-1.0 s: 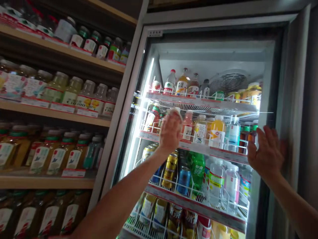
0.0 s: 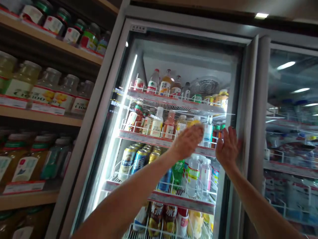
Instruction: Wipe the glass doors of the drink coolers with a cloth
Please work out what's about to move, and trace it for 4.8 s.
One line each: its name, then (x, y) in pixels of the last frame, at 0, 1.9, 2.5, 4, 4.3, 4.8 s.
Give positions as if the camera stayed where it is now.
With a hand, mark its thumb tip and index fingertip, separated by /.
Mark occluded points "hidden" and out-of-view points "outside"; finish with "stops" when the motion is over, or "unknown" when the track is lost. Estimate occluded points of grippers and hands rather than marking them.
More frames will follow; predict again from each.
small white cloth: (199, 127) (118, 113) (164, 124) (181, 149) (122, 118) (113, 121)
left hand: (193, 143)/(201, 136) (126, 127)/(128, 116) (164, 140)/(166, 129) (169, 159)/(177, 152) (138, 133)/(138, 123) (129, 133)/(129, 124)

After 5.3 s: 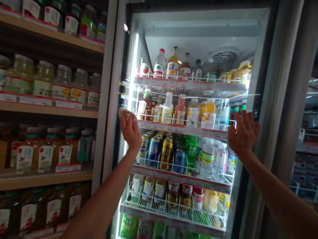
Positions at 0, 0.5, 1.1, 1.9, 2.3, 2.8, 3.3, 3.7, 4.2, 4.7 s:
small white cloth: (124, 114) (139, 114) (176, 122) (145, 124) (178, 148) (200, 144) (212, 149) (202, 117) (220, 119) (216, 128)
left hand: (141, 125)/(139, 116) (155, 130)/(155, 119) (176, 138)/(182, 129) (153, 142)/(156, 133) (167, 158)/(176, 153) (186, 154)/(197, 148) (194, 154)/(207, 152) (192, 128)/(201, 120) (204, 125)/(214, 118) (200, 136)/(212, 130)

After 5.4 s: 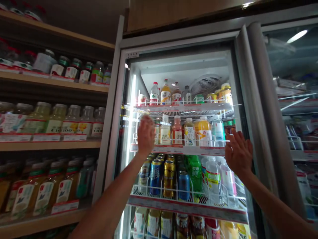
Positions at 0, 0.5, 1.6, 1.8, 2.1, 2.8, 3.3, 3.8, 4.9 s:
small white cloth: (147, 119) (149, 112) (167, 110) (204, 128) (150, 113) (193, 138) (187, 146) (180, 161) (130, 152)
left hand: (158, 133)/(160, 123) (163, 124)/(163, 116) (174, 123)/(174, 115) (198, 141)/(205, 136) (159, 125)/(158, 116) (183, 151)/(190, 143) (177, 157)/(184, 150) (171, 172)/(178, 165) (144, 171)/(147, 161)

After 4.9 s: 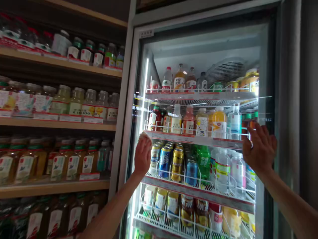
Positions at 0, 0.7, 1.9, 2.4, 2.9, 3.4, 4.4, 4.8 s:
small white cloth: (144, 137) (182, 168) (164, 101) (167, 99) (160, 96) (149, 102) (166, 148) (142, 153)
left hand: (156, 155)/(159, 146) (173, 177)/(180, 171) (178, 115)/(179, 104) (177, 112)/(179, 102) (173, 106)/(174, 98) (163, 112)/(164, 103) (161, 160)/(163, 151) (155, 169)/(157, 160)

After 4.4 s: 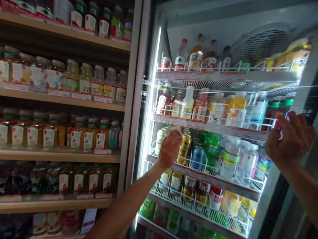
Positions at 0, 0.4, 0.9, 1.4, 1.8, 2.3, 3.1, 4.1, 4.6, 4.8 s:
small white cloth: (176, 132) (151, 135) (149, 133) (152, 114) (153, 101) (179, 89) outside hidden outside outside
left hand: (169, 143)/(172, 134) (163, 151)/(166, 142) (161, 149)/(163, 140) (163, 130)/(165, 120) (167, 118)/(168, 108) (188, 111)/(192, 101) (291, 133)/(280, 119) outside outside outside
right hand: (271, 129)/(278, 115) (272, 130)/(277, 116) (262, 150)/(278, 136) (259, 152)/(275, 139) (262, 153)/(274, 140) (267, 153)/(277, 140) outside outside outside outside

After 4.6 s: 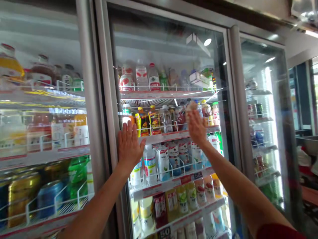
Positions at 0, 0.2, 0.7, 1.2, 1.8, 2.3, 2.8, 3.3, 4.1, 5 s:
small white cloth: (191, 108) (181, 111) (199, 119) (215, 121) (205, 126) (222, 136) (225, 148) (213, 150) (179, 159) (212, 157)
left hand: (145, 139)/(136, 124) (146, 139)/(136, 124) (145, 155)/(140, 142) (145, 156)/(139, 143) (144, 156)/(139, 143) (144, 156)/(138, 142) (147, 170)/(141, 155) unknown
right hand: (188, 124)/(187, 114) (179, 127)/(178, 117) (196, 136)/(195, 126) (203, 132)/(207, 124) (196, 140)/(198, 130) (209, 146)/(212, 137) (209, 157)/(212, 147) (204, 163)/(204, 152) (183, 176)/(181, 165) (196, 176)/(199, 164)

